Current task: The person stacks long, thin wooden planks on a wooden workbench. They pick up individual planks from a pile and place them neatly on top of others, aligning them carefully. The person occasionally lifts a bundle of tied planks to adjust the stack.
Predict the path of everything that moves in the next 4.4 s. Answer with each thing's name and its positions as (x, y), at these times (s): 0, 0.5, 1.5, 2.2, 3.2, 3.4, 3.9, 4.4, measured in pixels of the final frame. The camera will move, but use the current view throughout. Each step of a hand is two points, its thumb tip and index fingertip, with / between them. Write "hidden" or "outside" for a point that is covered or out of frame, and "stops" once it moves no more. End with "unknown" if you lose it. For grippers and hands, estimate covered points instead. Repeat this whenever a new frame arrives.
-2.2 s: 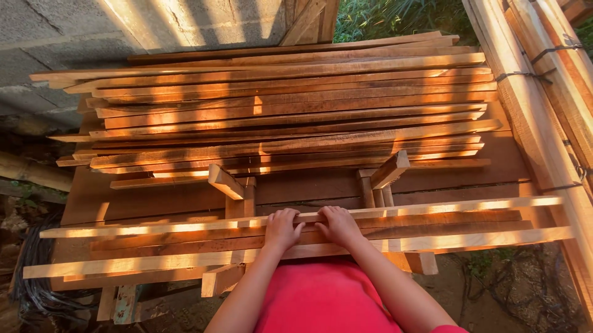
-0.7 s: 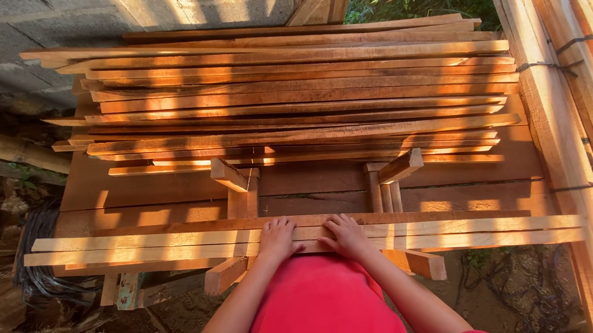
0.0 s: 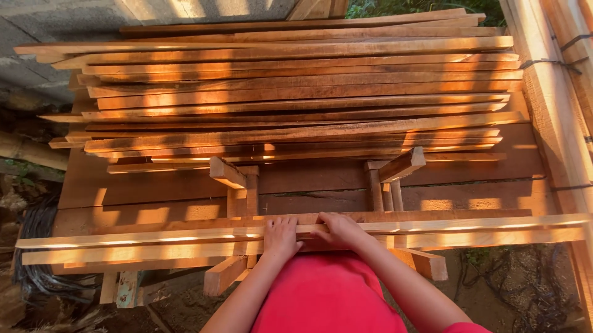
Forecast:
left hand: (299, 245)/(295, 224) (302, 242)/(296, 225) (306, 222)/(303, 220) (300, 240)/(291, 222) (300, 236)/(294, 219) (298, 236)/(294, 218) (304, 239)/(296, 222) (297, 253)/(293, 224)
right hand: (316, 233)/(321, 226) (314, 233)/(315, 225) (314, 232)/(315, 220) (312, 234)/(314, 220) (317, 228)/(327, 219) (319, 230)/(329, 222) (322, 229)/(325, 221) (321, 253)/(323, 222)

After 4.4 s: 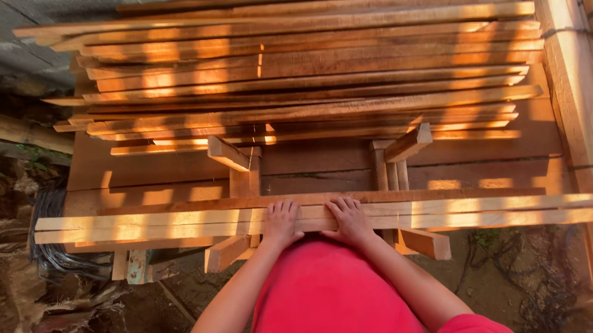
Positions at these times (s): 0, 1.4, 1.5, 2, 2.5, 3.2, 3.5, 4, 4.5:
long light wooden plank: (278, 24) (278, 24) (278, 24) (278, 24) (278, 24) (298, 12) (299, 13) (304, 7) (308, 59)
pointed wooden plank with a knot: (287, 30) (287, 30) (287, 30) (287, 30) (287, 30) (287, 30) (303, 20) (308, 19) (298, 60)
left hand: (301, 234)/(297, 206) (306, 200)/(295, 196) (304, 201)/(295, 196) (301, 194)/(296, 191) (313, 102)/(308, 106) (278, 20)/(258, 9) (275, 18)/(255, 10) (271, 20)/(255, 12) (271, 74)/(267, 58)
right hand: (324, 234)/(327, 204) (323, 204)/(332, 193) (323, 203)/(332, 191) (321, 188)/(328, 181) (322, 87)/(328, 82) (327, 17)/(342, 1) (328, 17)/(346, 8) (328, 16)/(347, 1) (347, 61)/(358, 49)

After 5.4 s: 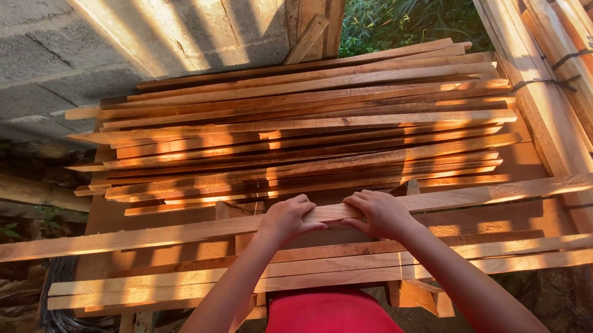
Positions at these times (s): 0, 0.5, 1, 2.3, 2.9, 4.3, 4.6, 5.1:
long light wooden plank: (324, 214) (323, 219) (323, 230) (318, 237) (319, 242) (318, 252) stops
left hand: (324, 226)/(314, 208) (320, 229)/(314, 213) (317, 237)/(315, 226) (309, 236)/(304, 234) (309, 249)/(302, 241) (306, 256)/(302, 248) (306, 255)/(302, 249) (307, 267)/(301, 247)
right hand: (345, 222)/(347, 203) (340, 226)/(339, 210) (340, 236)/(336, 224) (317, 237)/(328, 234) (326, 247)/(329, 240) (326, 261)/(332, 249) (324, 263)/(322, 245) (321, 258)/(323, 243)

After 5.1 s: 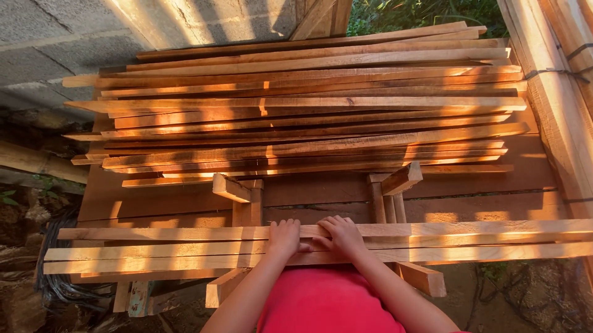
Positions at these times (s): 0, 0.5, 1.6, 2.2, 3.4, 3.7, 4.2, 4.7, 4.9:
left hand: (302, 248)/(297, 228) (302, 250)/(296, 230) (299, 245)/(296, 227) (305, 250)/(295, 227) (308, 247)/(294, 225) (304, 248)/(295, 227) (308, 248)/(294, 221) (304, 271)/(293, 223) (301, 269)/(293, 222)
right hand: (316, 239)/(319, 225) (316, 240)/(320, 227) (316, 234)/(318, 223) (312, 238)/(318, 226) (311, 236)/(317, 224) (310, 236)/(317, 225) (310, 236)/(315, 224) (310, 243)/(316, 225) (309, 253)/(312, 222)

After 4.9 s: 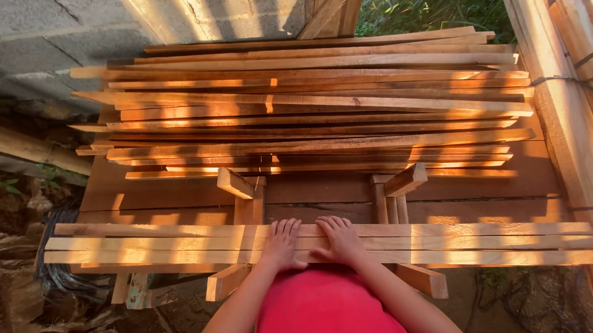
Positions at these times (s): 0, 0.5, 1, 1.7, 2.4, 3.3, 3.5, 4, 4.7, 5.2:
long light wooden plank: (312, 230) (310, 230) (310, 231) (310, 229) (308, 229) (311, 225) (311, 226) (321, 221) stops
slightly bowed wooden plank: (295, 63) (295, 63) (295, 63) (295, 63) (295, 63) (295, 63) (295, 63) (295, 63) (313, 62) (313, 67)
left hand: (303, 267)/(298, 220) (302, 264)/(297, 220) (302, 267)/(299, 222) (302, 265)/(299, 220) (309, 266)/(300, 221) (315, 238)/(300, 222) (313, 219)/(300, 225) (319, 121)/(317, 121) (293, 54)/(280, 44) (294, 59)/(280, 46)
right hand: (313, 252)/(317, 221) (320, 263)/(320, 221) (323, 266)/(319, 222) (311, 215)/(334, 227) (303, 217)/(328, 231) (303, 216)/(323, 228) (307, 212)/(321, 222) (334, 97)/(334, 102) (332, 52)/(351, 39) (333, 60)/(350, 51)

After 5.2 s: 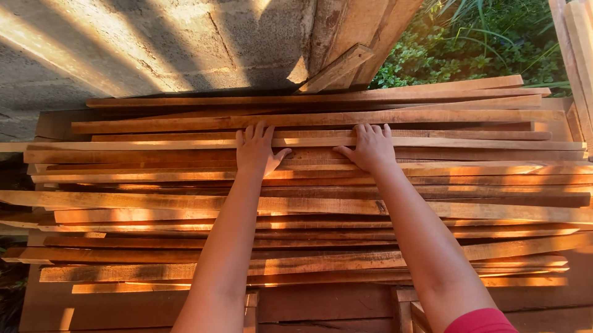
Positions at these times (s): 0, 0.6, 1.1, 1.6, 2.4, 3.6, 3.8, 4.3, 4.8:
slightly bowed wooden plank: (310, 142) (310, 145) (305, 149) (317, 212) (333, 329) (323, 320) (319, 309) (316, 315) (317, 319)
left hand: (288, 149)/(271, 128) (272, 154)/(269, 136) (282, 159)/(254, 137) (272, 236)/(281, 204) outside outside/(301, 326) (292, 328)/(297, 310) (306, 322)/(296, 314) (300, 332)/(294, 320)
right hand: (337, 147)/(357, 132) (334, 159)/(352, 138) (343, 163)/(357, 142) (366, 231)/(366, 203) outside outside/(360, 325) (351, 332)/(348, 314) (335, 332)/(346, 324) outside/(344, 329)

